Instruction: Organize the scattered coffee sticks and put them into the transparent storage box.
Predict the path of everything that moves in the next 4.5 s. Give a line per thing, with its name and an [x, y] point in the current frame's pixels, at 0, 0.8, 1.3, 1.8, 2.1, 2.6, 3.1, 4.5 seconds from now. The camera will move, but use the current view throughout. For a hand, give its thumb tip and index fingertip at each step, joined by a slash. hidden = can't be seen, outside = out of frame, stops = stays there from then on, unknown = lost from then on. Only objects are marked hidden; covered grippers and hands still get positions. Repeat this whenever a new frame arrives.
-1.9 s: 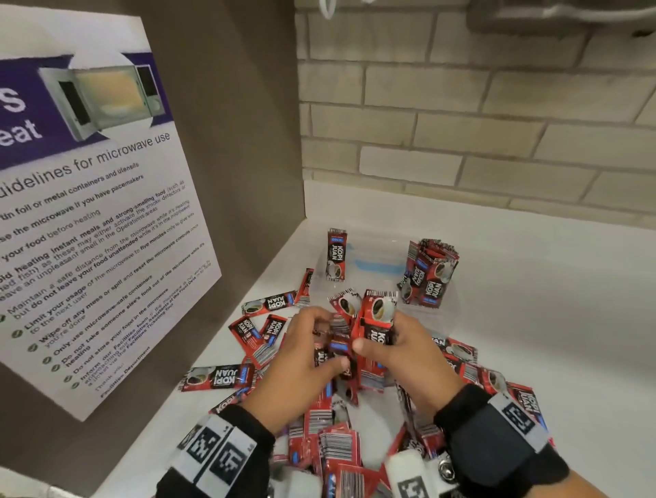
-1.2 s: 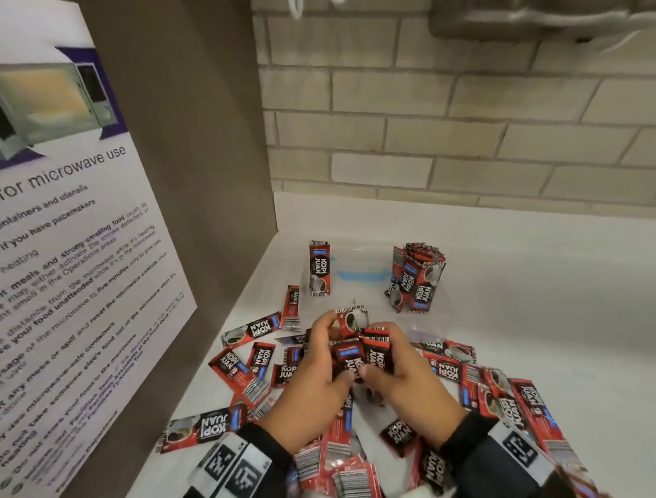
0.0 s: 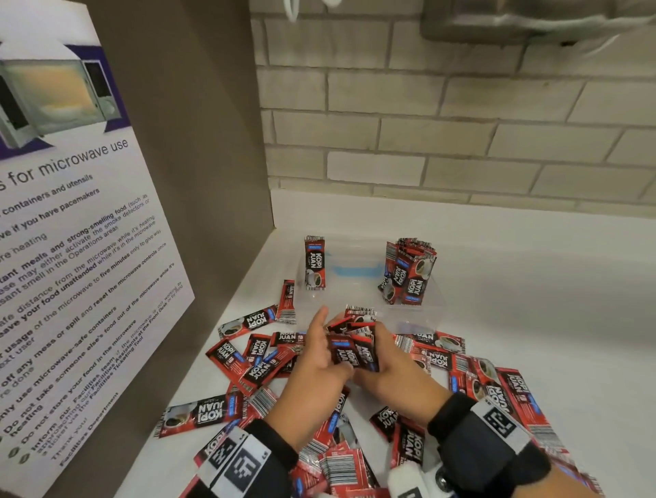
bunch of red coffee sticks: [353, 342] [365, 340] [364, 345] [366, 348] [366, 349] [376, 302] [414, 266] [411, 280]
left hand: [347, 369]/[337, 301] [358, 361]/[365, 332] [358, 362]/[364, 326] [358, 362]/[363, 336] [355, 361]/[366, 337] [371, 316]/[385, 292] [401, 265]/[410, 251] [364, 278]/[365, 277]
right hand: [344, 369]/[345, 331] [364, 359]/[363, 327] [367, 362]/[356, 327] [365, 367]/[356, 339] [368, 364]/[360, 346] [382, 321]/[366, 294] [423, 274]/[418, 264] [437, 270]/[448, 245]

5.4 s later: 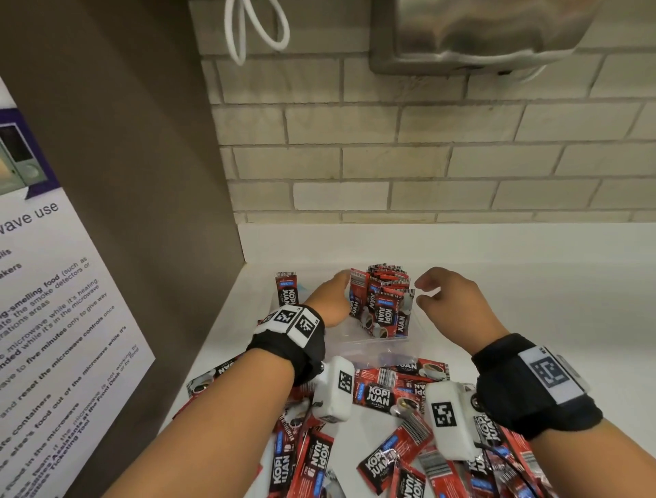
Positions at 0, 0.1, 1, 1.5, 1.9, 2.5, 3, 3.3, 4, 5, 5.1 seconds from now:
red Kopi Juan coffee stick: [358, 293] [358, 292] [364, 299] [363, 325] [359, 323] [353, 319] [351, 293] [357, 290] stops
left hand: [341, 303]/[350, 268] [343, 304]/[348, 267] [360, 283]/[355, 287] [350, 311]/[360, 294] [362, 326]/[379, 329] [370, 311]/[368, 306] [349, 283]/[340, 294] [350, 280]/[344, 277] [293, 267]/[314, 262] [258, 328]/[273, 322] [261, 335]/[276, 327]
right hand: [423, 293]/[416, 284] [422, 292]/[414, 283] [420, 299]/[411, 294] [415, 303]/[400, 300] [423, 301]/[408, 299] [427, 302]/[413, 303] [430, 304]/[419, 302] [413, 317]/[402, 310] [299, 346]/[333, 346] [402, 288]/[388, 269] [405, 295]/[390, 283]

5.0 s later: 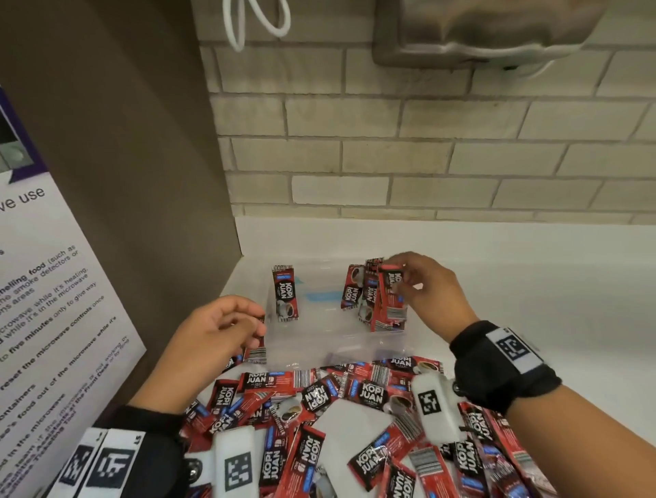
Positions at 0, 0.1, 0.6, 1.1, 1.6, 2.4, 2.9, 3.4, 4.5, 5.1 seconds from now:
bunch of red coffee sticks: hidden hidden hidden hidden hidden hidden hidden hidden [283, 474] [268, 445]
red Kopi Juan coffee stick: [392, 296] [392, 303] [409, 308] [403, 314] stops
left hand: [251, 322]/[267, 316] [254, 329]/[269, 321] [229, 356]/[246, 349] [224, 388]/[232, 382] [209, 464]/[224, 406] [233, 372]/[254, 361] [243, 368]/[266, 352] [245, 423]/[247, 418] outside [252, 462]/[260, 423]
right hand: [399, 285]/[384, 265] [401, 292]/[387, 279] [407, 295]/[411, 279] [397, 294]/[396, 288] [281, 466]/[273, 403] [337, 447]/[347, 409] [380, 419]/[391, 382] [353, 447]/[364, 400] [333, 438]/[334, 413] [246, 450]/[252, 419]

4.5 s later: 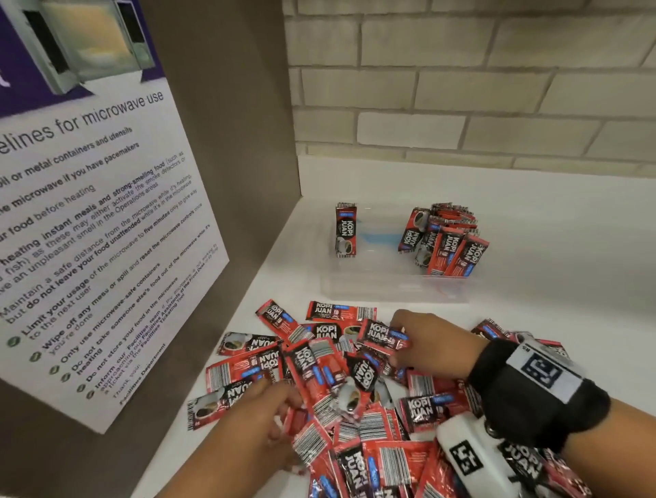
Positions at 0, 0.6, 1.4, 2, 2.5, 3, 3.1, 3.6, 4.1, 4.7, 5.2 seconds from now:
bunch of red coffee sticks: [343, 375] [331, 348] [303, 297] [304, 306] [303, 305] [306, 302] [307, 302] [327, 270] [352, 230] [444, 252] [447, 255]
left hand: [300, 446]/[311, 409] [318, 361]/[326, 330] [294, 326]/[299, 271] [286, 331]/[300, 283] [291, 326]/[302, 284] [308, 320]/[316, 296] [305, 317]/[314, 298] [313, 326]/[320, 307] [292, 327]/[298, 273] [280, 335]/[293, 295] [283, 335]/[305, 305]
right hand: [388, 355]/[390, 335] [313, 350]/[317, 328] [295, 315]/[301, 270] [307, 312]/[303, 285] [302, 319]/[296, 291] [316, 315]/[304, 294] [315, 315]/[304, 292] [305, 319]/[274, 291] [364, 225]/[344, 210] [457, 253]/[431, 241] [468, 254]/[438, 222]

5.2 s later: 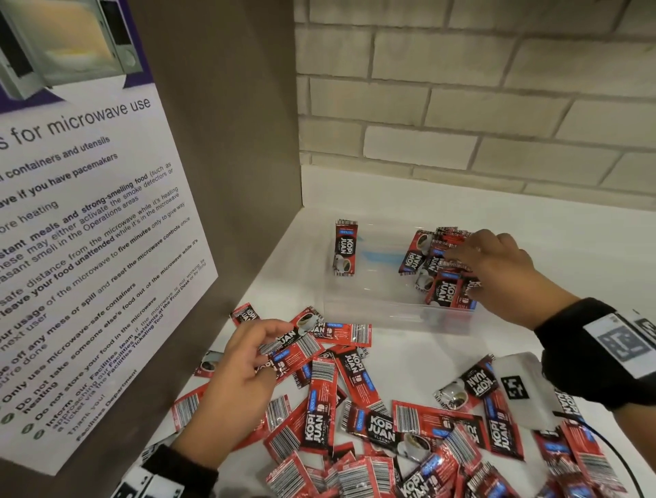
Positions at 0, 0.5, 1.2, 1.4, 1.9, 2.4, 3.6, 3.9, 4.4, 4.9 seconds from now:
bunch of red coffee sticks: hidden hidden [286, 388] [281, 395] [283, 363] [284, 351] [294, 369] [308, 337] [307, 334] [299, 333]
left hand: [269, 361]/[295, 332] [252, 368]/[282, 344] [239, 395]/[242, 344] [257, 409]/[259, 360] [273, 386]/[278, 376] [267, 349]/[289, 345] [293, 411]/[282, 395] [275, 346]/[284, 341] [294, 374]/[301, 324] [291, 364]/[300, 309]
right hand: [472, 285]/[443, 248] [418, 311]/[401, 294] [320, 364]/[324, 354] [296, 379]/[304, 375] [276, 389]/[268, 379] [279, 367]/[272, 340] [277, 414]/[272, 398] [294, 356]/[288, 327] [294, 360]/[284, 325] [297, 353]/[288, 312]

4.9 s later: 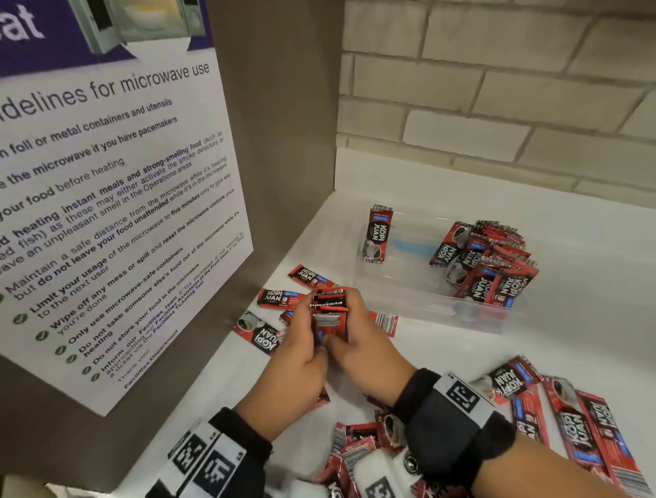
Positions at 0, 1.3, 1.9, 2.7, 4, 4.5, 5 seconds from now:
bunch of red coffee sticks: [329, 313] [318, 342] [403, 235] [445, 270] [459, 263] stops
small bunch of red coffee sticks: hidden hidden [328, 304] [328, 304] [297, 295] [272, 320] [309, 355]
red Kopi Juan coffee stick: hidden hidden [295, 404] [295, 404] [289, 381] [284, 391] [259, 440]
left hand: [319, 343]/[333, 290] [332, 347]/[333, 306] [315, 332]/[314, 293] [309, 343]/[334, 323] [279, 362]/[295, 348] [275, 388]/[274, 359] [275, 399]/[275, 327]
right hand: [325, 333]/[320, 292] [316, 314]/[293, 292] [423, 218]/[391, 193] [453, 247]/[451, 231] [290, 318]/[287, 292] [278, 331]/[284, 301] [356, 354]/[334, 329]

